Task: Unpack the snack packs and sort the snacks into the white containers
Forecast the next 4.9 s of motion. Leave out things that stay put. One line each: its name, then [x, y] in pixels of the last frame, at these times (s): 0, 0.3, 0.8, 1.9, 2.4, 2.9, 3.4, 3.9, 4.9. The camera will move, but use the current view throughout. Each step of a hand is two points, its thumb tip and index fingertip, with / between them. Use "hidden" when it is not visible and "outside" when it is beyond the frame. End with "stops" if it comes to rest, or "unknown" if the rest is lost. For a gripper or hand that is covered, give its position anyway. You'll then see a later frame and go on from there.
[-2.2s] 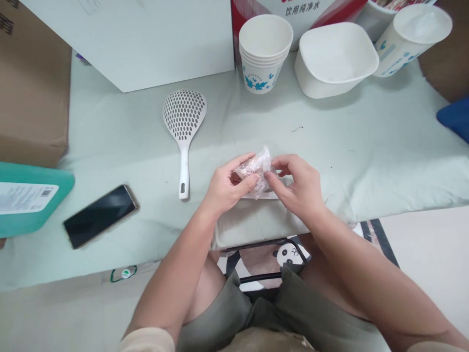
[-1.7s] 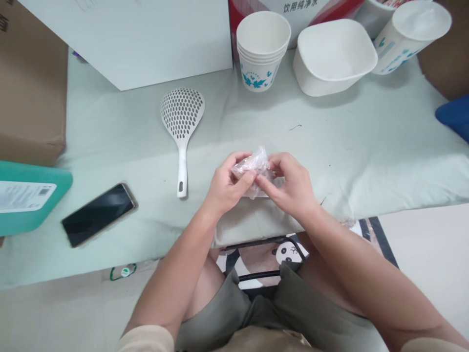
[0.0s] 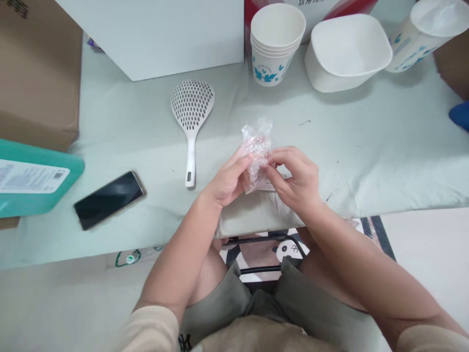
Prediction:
small printed snack pack: [254, 161] [246, 155] [222, 152] [267, 160] [274, 151] [276, 149] [286, 136] [288, 135] [259, 163]
clear plastic wrap: [257, 154] [245, 148] [224, 154] [257, 165] [253, 134] [257, 139] [263, 128] [265, 130] [256, 172]
left hand: [255, 150]/[264, 154] [240, 134]/[255, 148] [196, 116]/[226, 133] [252, 141]/[247, 154] [220, 128]/[213, 139] [250, 158]/[238, 141] [237, 156]/[232, 142] [229, 153]/[222, 140] [239, 165]/[258, 159]
right hand: [268, 165]/[264, 169] [267, 169]/[264, 174] [255, 193]/[252, 198] [258, 165]/[270, 161] [275, 154]/[280, 150] [269, 161]/[282, 153] [285, 147]/[290, 143] [291, 141]/[285, 143] [261, 166]/[269, 154]

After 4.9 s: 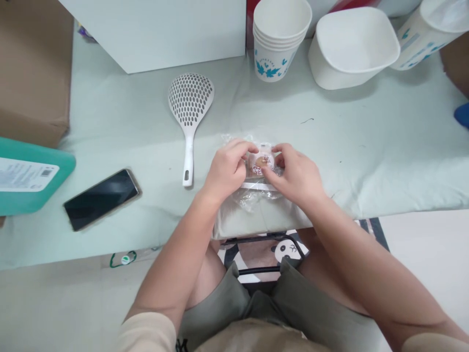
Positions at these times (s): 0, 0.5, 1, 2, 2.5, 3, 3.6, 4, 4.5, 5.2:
clear plastic wrap: [256, 171] [268, 170] [270, 168] [271, 167] [271, 166] [276, 159] [273, 158] [276, 155] [272, 162] [271, 157]
white utility knife: [259, 187] [259, 187] [259, 187] [259, 187] [259, 187] [259, 187] [271, 187] [268, 189] stops
left hand: [239, 163]/[259, 157] [260, 164]/[266, 157] [259, 166]/[264, 148] [261, 164]/[262, 142] [257, 166]/[264, 148] [257, 166]/[263, 150] [258, 187]/[258, 193] [249, 193]/[248, 197] [259, 169]/[263, 148] [254, 174]/[256, 146]
right hand: [262, 165]/[271, 153] [285, 159]/[286, 163] [301, 155]/[294, 144] [289, 163]/[280, 150] [295, 176]/[291, 183] [313, 175]/[303, 167] [296, 181]/[291, 184] [301, 180]/[296, 182] [287, 175]/[280, 175] [278, 175]/[274, 170]

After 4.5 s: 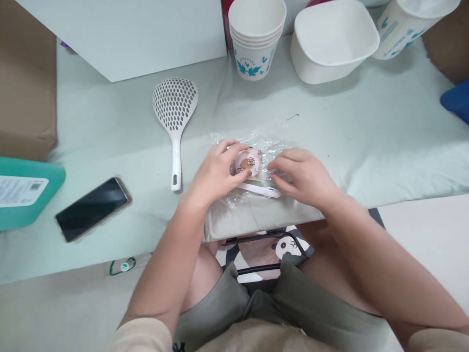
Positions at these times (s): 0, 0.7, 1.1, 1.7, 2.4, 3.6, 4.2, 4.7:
small printed snack pack: [247, 162] [242, 162] [247, 153] [302, 121] [345, 43] [324, 51] stops
clear plastic wrap: [259, 161] [257, 156] [253, 168] [264, 164] [257, 157] [254, 148] [264, 180] [263, 181]
left hand: [246, 169]/[249, 148] [242, 174]/[242, 146] [246, 167]/[246, 138] [250, 172]/[252, 147] [248, 170]/[256, 153] [244, 160]/[238, 134] [249, 163]/[232, 125] [253, 175]/[252, 180]
right hand: [273, 173]/[267, 174] [265, 174]/[262, 169] [256, 169]/[259, 140] [303, 123]/[307, 119] [348, 49]/[353, 46] [290, 165]/[282, 162] [302, 168]/[316, 147] [298, 166]/[308, 135]

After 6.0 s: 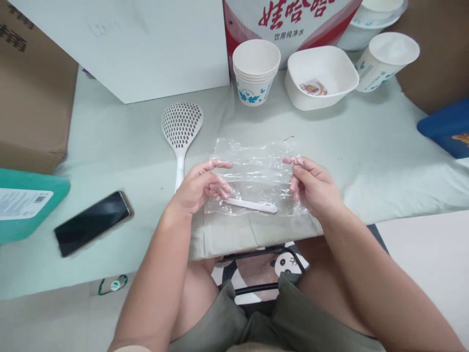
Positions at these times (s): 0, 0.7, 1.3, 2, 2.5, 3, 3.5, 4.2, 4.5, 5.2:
clear plastic wrap: [256, 178] [255, 173] [254, 176] [254, 173] [252, 173] [259, 179] [248, 182] [246, 186] [252, 177] [247, 175]
left hand: [225, 178]/[232, 169] [208, 154]/[225, 179] [231, 173]/[209, 140] [235, 179]/[225, 172] [227, 173]/[225, 167] [215, 167]/[223, 176] [222, 174]/[214, 163] [226, 172]/[215, 160] [224, 173]/[214, 168] [224, 174]/[215, 160]
right hand: [288, 166]/[281, 164] [319, 160]/[290, 190] [282, 170]/[289, 152] [279, 168]/[283, 169] [277, 173]/[275, 169] [300, 171]/[294, 177] [288, 184]/[280, 171] [266, 203]/[269, 201] [275, 179]/[282, 175] [278, 177]/[278, 176]

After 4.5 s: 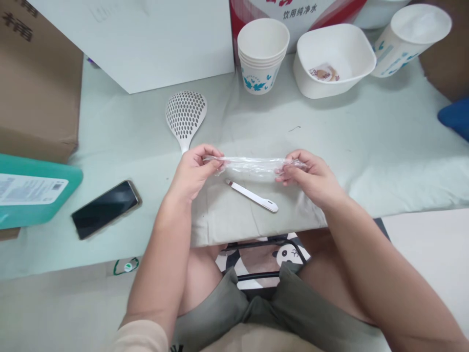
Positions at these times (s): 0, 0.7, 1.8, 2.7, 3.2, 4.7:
clear plastic wrap: [254, 168] [250, 165] [243, 174] [334, 180] [271, 197] [274, 188]
left hand: [227, 164]/[217, 158] [226, 165]/[218, 151] [221, 147]/[200, 128] [290, 204]/[281, 217] [294, 205]/[300, 207] [283, 198]/[288, 182]
right hand: [278, 170]/[285, 167] [281, 168]/[281, 167] [254, 216]/[257, 224] [340, 175]/[289, 174] [288, 195]/[266, 191] [279, 199]/[275, 209]

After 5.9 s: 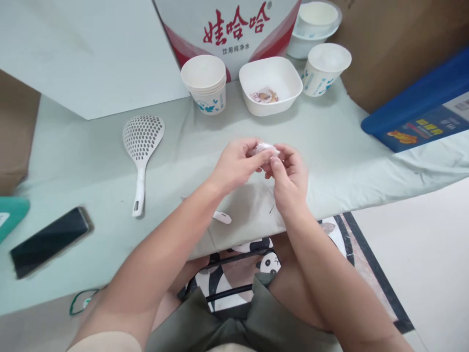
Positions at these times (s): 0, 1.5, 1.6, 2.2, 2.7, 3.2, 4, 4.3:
clear plastic wrap: [265, 150] [330, 61] stops
clear plastic bowl holding a paper bowl: [314, 27] [312, 13] [312, 14] [323, 3] outside outside [329, 102] [325, 104]
left hand: [285, 152]/[272, 157] [319, 48]/[311, 31] [319, 48]/[311, 33] [330, 7]/[323, 20] outside [334, 47]/[334, 69] [293, 130]/[294, 140] [305, 135]/[300, 121]
right hand: [270, 155]/[272, 151] [305, 146]/[304, 138] [304, 146]/[303, 139] [302, 147]/[298, 144] [299, 148]/[297, 145] [319, 138]/[324, 132] [344, 141]/[342, 138] [344, 143]/[346, 134]

